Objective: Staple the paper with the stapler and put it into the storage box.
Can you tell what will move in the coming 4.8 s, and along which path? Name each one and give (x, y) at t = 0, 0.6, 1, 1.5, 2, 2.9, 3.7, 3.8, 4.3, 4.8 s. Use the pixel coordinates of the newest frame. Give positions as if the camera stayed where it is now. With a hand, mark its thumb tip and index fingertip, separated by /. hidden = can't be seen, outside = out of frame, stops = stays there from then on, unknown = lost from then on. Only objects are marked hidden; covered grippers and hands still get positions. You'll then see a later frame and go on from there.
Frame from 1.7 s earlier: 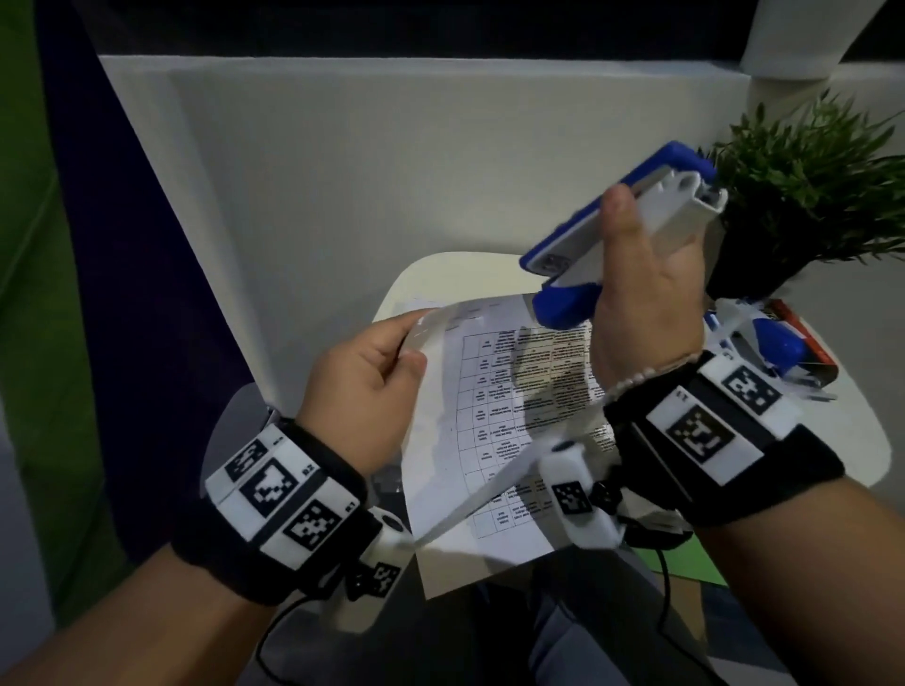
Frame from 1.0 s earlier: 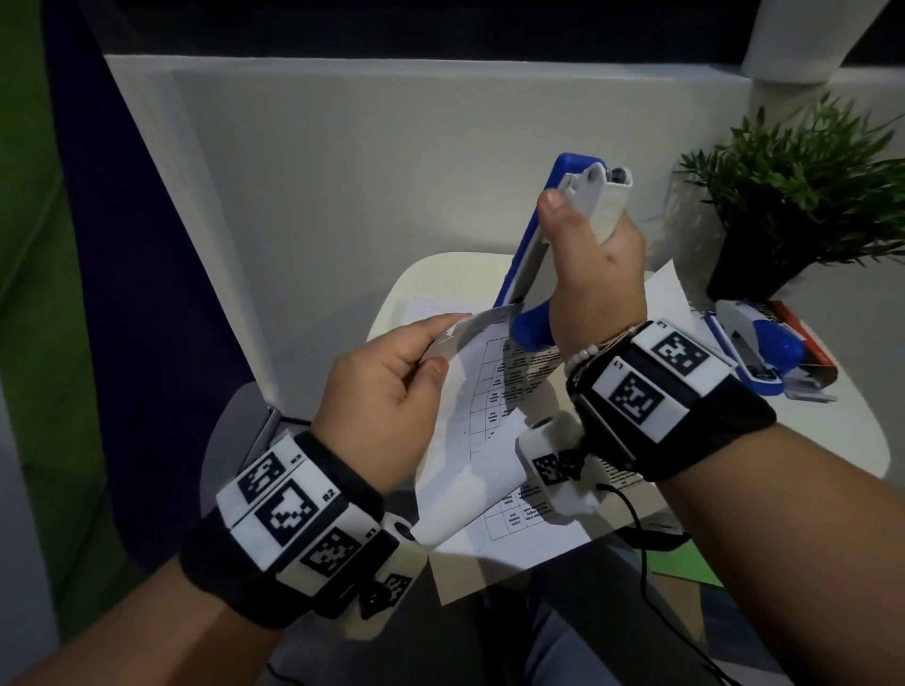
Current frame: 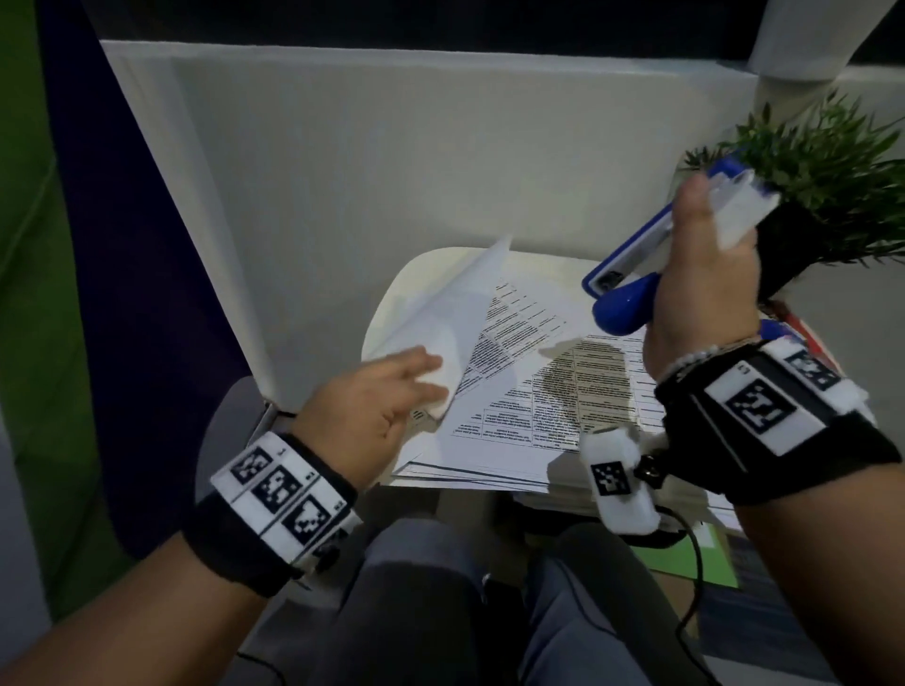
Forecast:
blue and white stapler: (673, 245) (567, 308) (514, 320) (489, 340) (493, 340) (578, 370) (668, 186) (620, 168) (541, 184) (520, 188)
printed paper sheets: (474, 347) (441, 343) (321, 323) (193, 455) (223, 506) hidden hidden hidden hidden hidden
printed paper sheets: (580, 396) (580, 396) (580, 396) (580, 396) (580, 396) (503, 374) (528, 374) (517, 381) (481, 398) (466, 407)
left hand: (407, 392)/(439, 389) (365, 348)/(367, 301) (168, 310)/(161, 276) (89, 430)/(108, 387) (175, 473)/(189, 432) (390, 373)/(391, 350) (399, 325)/(421, 308) (395, 332)/(419, 319) (395, 362)/(408, 328) (403, 371)/(415, 330)
right hand: (690, 171)/(694, 180) (562, 253)/(574, 273) (507, 269)/(526, 292) (464, 310)/(489, 315) (476, 310)/(498, 315) (596, 314)/(581, 336) (685, 110)/(668, 139) (624, 86)/(620, 113) (546, 103)/(547, 154) (508, 99)/(511, 161)

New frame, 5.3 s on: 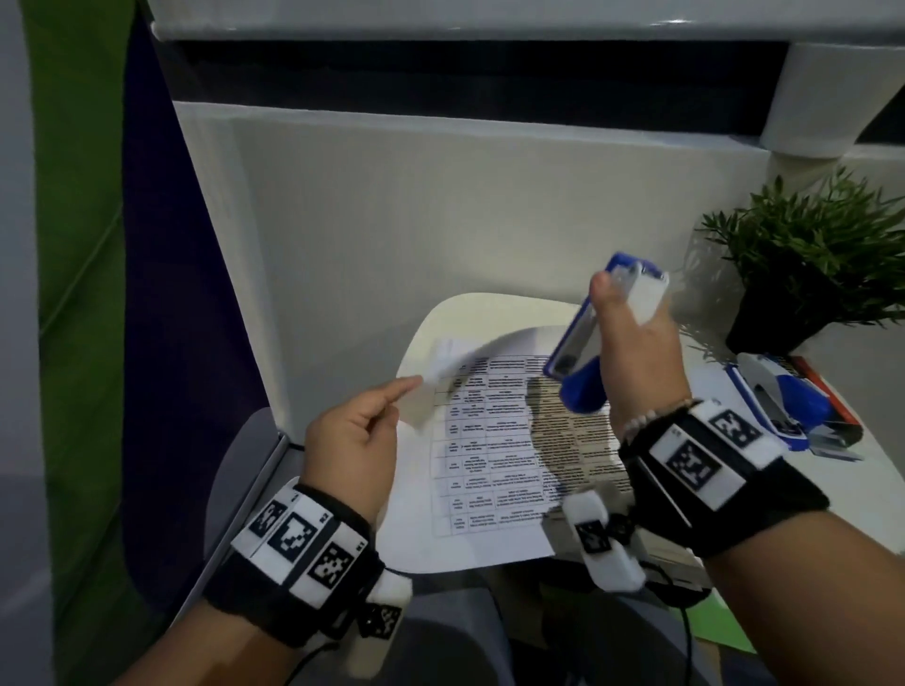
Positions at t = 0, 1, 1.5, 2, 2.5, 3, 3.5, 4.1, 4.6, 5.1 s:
blue and white stapler: (601, 330) (529, 273) (511, 289) (541, 267) (726, 208) (625, 280) (531, 285) (540, 286) (564, 261) (617, 329)
printed paper sheets: (506, 450) (487, 424) (475, 429) (477, 413) (505, 421) (496, 437) (510, 478) (514, 480) (515, 476) (514, 461)
left hand: (396, 406)/(426, 380) (414, 410)/(425, 378) (422, 415)/(427, 378) (394, 414)/(399, 378) (365, 423)/(402, 406) (387, 404)/(397, 380) (429, 425)/(440, 394) (436, 430)/(449, 401) (417, 428)/(426, 391) (405, 452)/(443, 449)
right hand: (605, 262)/(602, 280) (512, 215)/(512, 234) (497, 231)/(506, 274) (539, 211)/(538, 235) (757, 103)/(727, 128) (632, 214)/(632, 247) (517, 226)/(524, 259) (531, 221)/(536, 265) (568, 202)/(560, 232) (630, 265)/(620, 293)

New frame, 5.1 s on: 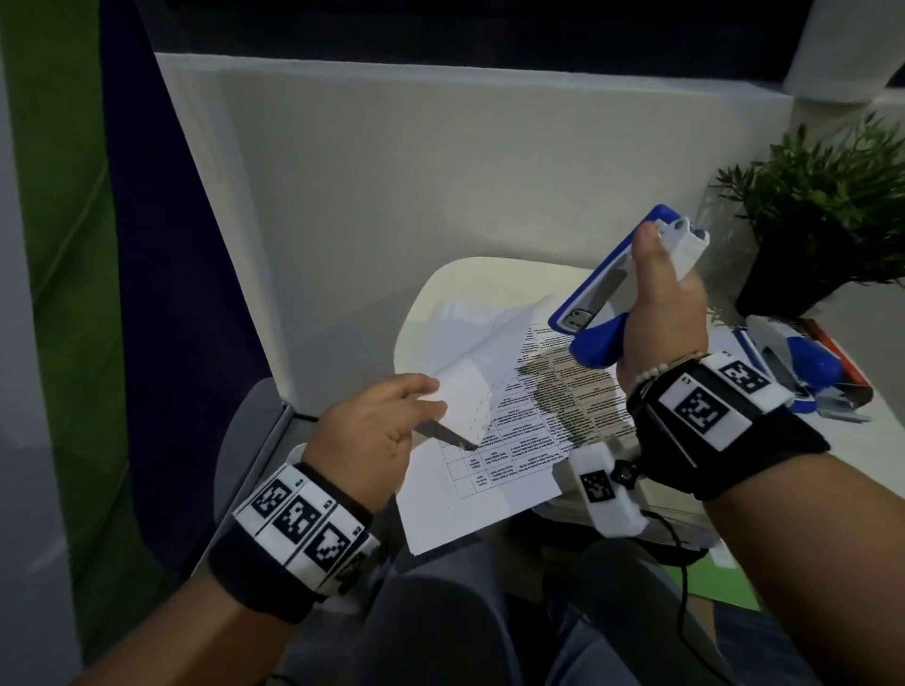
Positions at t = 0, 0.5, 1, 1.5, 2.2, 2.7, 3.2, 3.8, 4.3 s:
blue and white stapler: (625, 284) (585, 252) (542, 265) (543, 249) (613, 277) (584, 329) (565, 360) stops
printed paper sheets: (516, 421) (510, 437) (515, 454) (509, 453) (509, 439) (327, 327) (198, 468) (209, 462) (252, 495)
left hand: (406, 413)/(444, 411) (416, 397)/(432, 355) (432, 399)/(443, 354) (419, 396)/(437, 352) (406, 394)/(428, 362) (178, 289)/(185, 268) (114, 396)/(129, 394) (139, 402)/(160, 394) (195, 446)/(201, 441)
right hand: (642, 214)/(629, 246) (596, 191)/(586, 208) (539, 198)/(537, 242) (547, 174)/(536, 210) (637, 209)/(619, 238) (606, 270)/(595, 290) (587, 310)/(572, 328) (585, 314)/(573, 331) (584, 316)/(575, 331)

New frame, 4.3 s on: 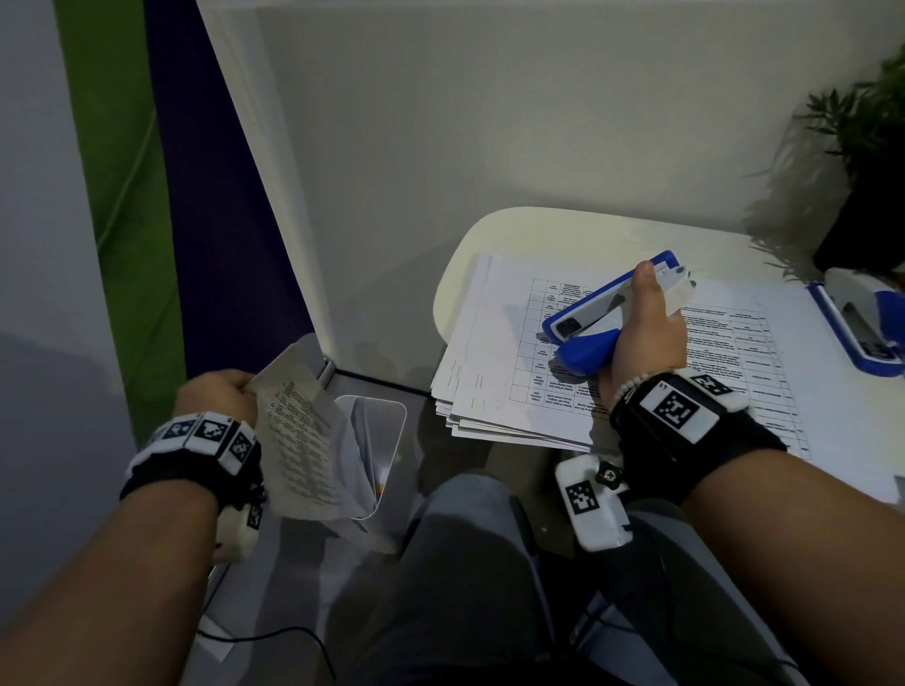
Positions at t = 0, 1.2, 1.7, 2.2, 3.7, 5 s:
blue and white stapler: (617, 313) (609, 311) (610, 311) (737, 180) (617, 178) (666, 165)
printed paper sheets: (608, 368) (608, 368) (610, 370) (559, 315) (596, 479) (585, 465)
left hand: (247, 388)/(252, 384) (515, 389)/(475, 348) (491, 399)/(484, 388) (423, 224)/(421, 202) (527, 290)/(533, 284) (514, 290)/(513, 288)
right hand: (639, 263)/(627, 279) (631, 261)/(619, 279) (633, 262)/(619, 281) (842, 30)/(729, 123) (609, 87)/(610, 138) (659, 76)/(659, 127)

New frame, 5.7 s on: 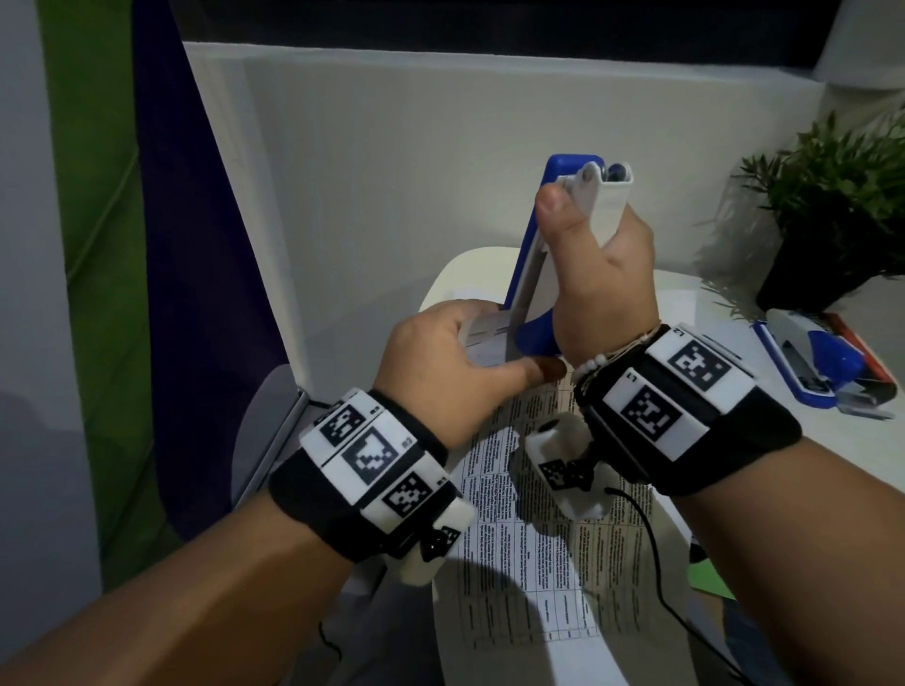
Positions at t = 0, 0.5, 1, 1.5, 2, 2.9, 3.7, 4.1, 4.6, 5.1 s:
blue and white stapler: (563, 252) (590, 266) (626, 297) (652, 298) (604, 276) (653, 240) (645, 351) (645, 353) (647, 240) (590, 263)
printed paper sheets: (549, 516) (542, 503) (537, 523) (530, 518) (530, 498) (534, 494) (545, 470) (543, 471) (575, 478) (585, 489)
left hand: (570, 364)/(531, 328) (482, 380)/(478, 331) (463, 409)/(483, 370) (457, 397)/(481, 376) (475, 368)/(480, 358) (475, 330)/(487, 315) (499, 404)/(493, 392) (492, 414)/(508, 362) (494, 353)/(506, 339) (507, 354)/(520, 336)
right hand: (551, 180)/(549, 229) (579, 204)/(586, 234) (624, 238)/(624, 258) (672, 242)/(660, 255) (607, 206)/(600, 252) (660, 174)/(663, 195) (646, 296)/(649, 309) (643, 301)/(645, 319) (646, 178)/(642, 209) (571, 188)/(580, 232)

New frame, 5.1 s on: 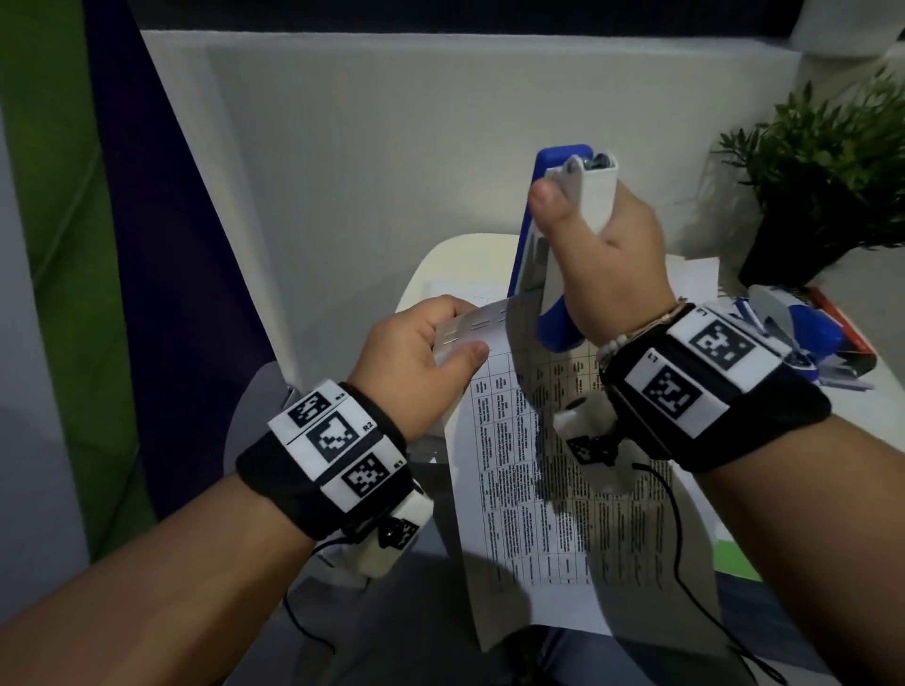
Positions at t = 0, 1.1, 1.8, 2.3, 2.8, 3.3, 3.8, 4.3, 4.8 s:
blue and white stapler: (560, 243) (624, 331) (624, 331) (602, 301) (506, 331) (510, 332) (509, 333) (514, 333) (636, 358)
printed paper sheets: (566, 474) (517, 433) (525, 439) (458, 382) (203, 310) (250, 424) (259, 444) (328, 474) hidden
left hand: (484, 341)/(495, 322) (440, 349)/(465, 308) (478, 418)/(489, 352) (367, 264)/(363, 240) (87, 299)/(93, 286) (192, 444)/(201, 411) (235, 463)/(227, 438) (330, 428)/(315, 396) (424, 385)/(401, 365)
right hand: (536, 166)/(549, 211) (618, 267)/(626, 282) (612, 278)/(613, 297) (612, 221)/(596, 262) (512, 276)/(498, 305) (520, 287)/(511, 308) (522, 287)/(512, 305) (536, 277)/(516, 304) (668, 301)/(645, 325)

